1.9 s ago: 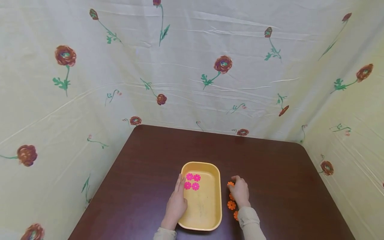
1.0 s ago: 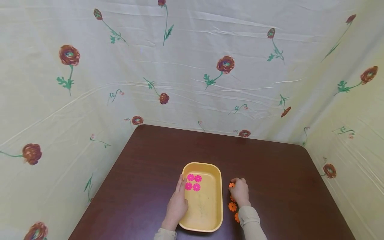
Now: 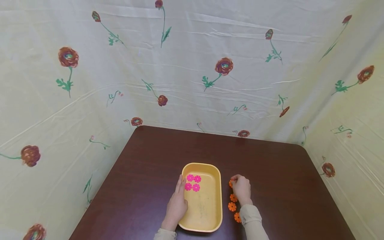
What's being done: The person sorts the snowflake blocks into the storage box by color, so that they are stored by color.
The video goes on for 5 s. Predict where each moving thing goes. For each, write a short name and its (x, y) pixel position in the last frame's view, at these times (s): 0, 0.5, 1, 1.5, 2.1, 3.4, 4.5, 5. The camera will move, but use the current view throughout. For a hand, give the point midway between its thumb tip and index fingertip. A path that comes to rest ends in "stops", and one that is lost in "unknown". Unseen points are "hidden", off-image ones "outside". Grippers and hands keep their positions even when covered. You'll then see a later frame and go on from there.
orange snowflake block: (232, 183) (231, 175) (226, 172) (211, 167) (196, 174) (188, 195) stops
right hand: (226, 179) (226, 171) (221, 167) (206, 163) (192, 169) (183, 190) (184, 187) (191, 178)

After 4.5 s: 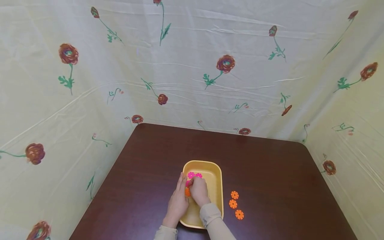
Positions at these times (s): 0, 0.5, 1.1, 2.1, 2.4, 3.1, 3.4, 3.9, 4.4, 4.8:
orange snowflake block: (235, 195) (235, 195) (235, 195) (235, 195) (235, 195) (235, 194) (236, 194) (237, 191) (231, 179) (218, 169)
right hand: (184, 185) (192, 176) (211, 164) (225, 188) (225, 190) (228, 191) (228, 192) (228, 190) (221, 176) (208, 168)

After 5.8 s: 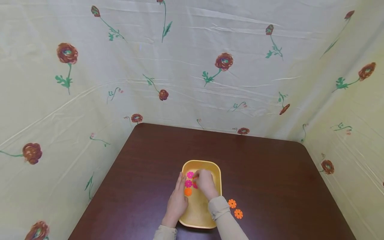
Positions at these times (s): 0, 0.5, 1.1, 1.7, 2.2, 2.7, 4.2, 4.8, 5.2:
orange snowflake block: (196, 177) (194, 190) (196, 192) stops
right hand: (188, 178) (188, 186) (193, 190) (195, 188) (194, 184) (195, 177) (223, 185) (225, 197) (225, 198)

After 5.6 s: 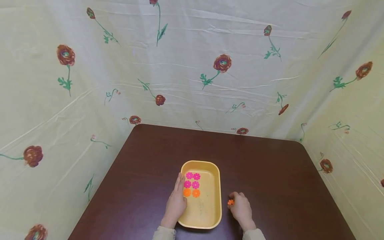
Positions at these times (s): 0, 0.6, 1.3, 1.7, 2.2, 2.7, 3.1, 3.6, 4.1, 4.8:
orange snowflake block: (231, 203) (232, 201) (230, 186) (221, 177) (210, 177) (198, 181) (194, 190) (191, 200) (189, 202) (189, 202)
right hand: (223, 201) (225, 198) (225, 182) (216, 173) (205, 172) (194, 177) (191, 186) (188, 194) (186, 196) (186, 197)

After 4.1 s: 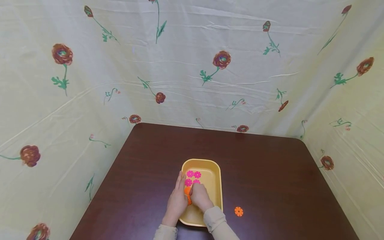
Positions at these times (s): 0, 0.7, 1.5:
right hand: (186, 195) (186, 195) (192, 185)

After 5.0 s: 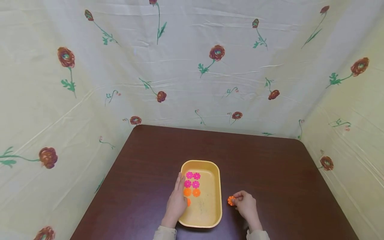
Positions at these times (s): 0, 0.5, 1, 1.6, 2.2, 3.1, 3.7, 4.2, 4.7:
orange snowflake block: (232, 201) (216, 182) (203, 178) (195, 183) (194, 198) (195, 201) (197, 198) stops
right hand: (227, 198) (211, 179) (199, 175) (192, 180) (192, 191) (193, 194) (196, 193) (195, 191) (195, 187)

